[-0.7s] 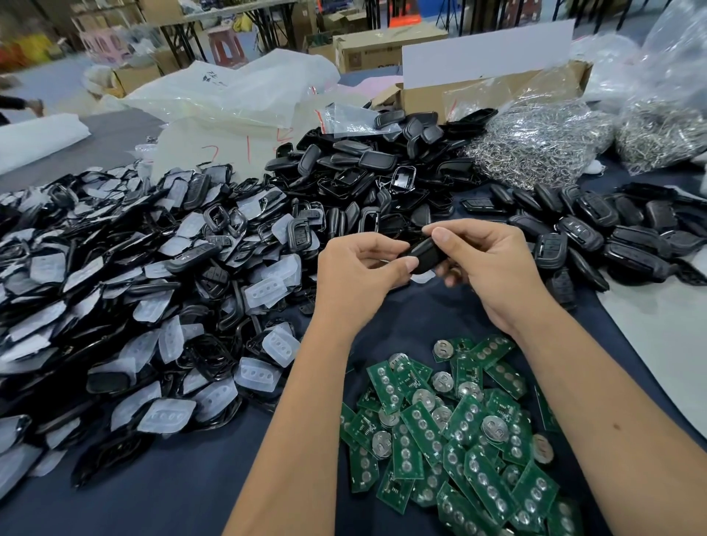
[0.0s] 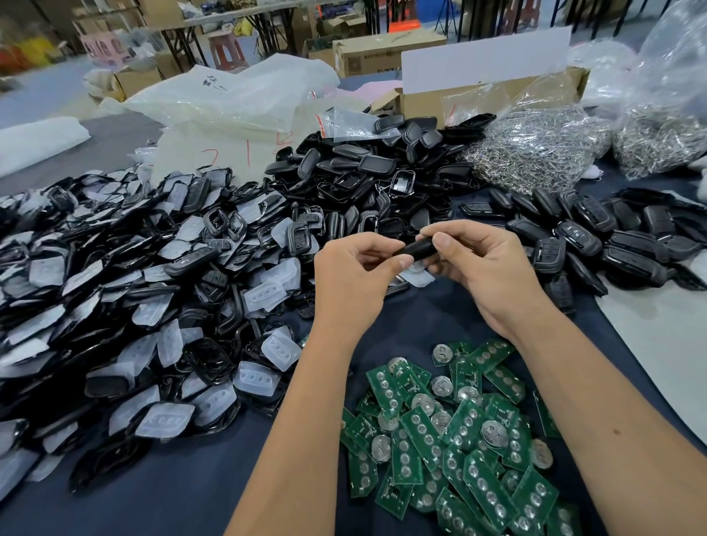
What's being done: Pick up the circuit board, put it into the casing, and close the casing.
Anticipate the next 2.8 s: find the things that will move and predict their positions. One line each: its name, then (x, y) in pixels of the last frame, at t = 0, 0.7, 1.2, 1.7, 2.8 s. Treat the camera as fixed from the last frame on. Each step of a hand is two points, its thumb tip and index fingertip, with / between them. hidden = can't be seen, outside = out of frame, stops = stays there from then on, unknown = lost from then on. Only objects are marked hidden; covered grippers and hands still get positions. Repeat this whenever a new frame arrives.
black plastic key fob casing: (420, 250) (414, 260) (417, 264) (405, 245) (404, 245)
left hand: (406, 260)/(404, 248) (404, 275)/(404, 260) (409, 281)/(404, 262) (421, 265)/(411, 232) (385, 244)/(392, 252)
right hand: (433, 240)/(424, 234) (409, 272)/(412, 251) (409, 280)/(410, 262) (423, 237)/(421, 264) (405, 264)/(408, 261)

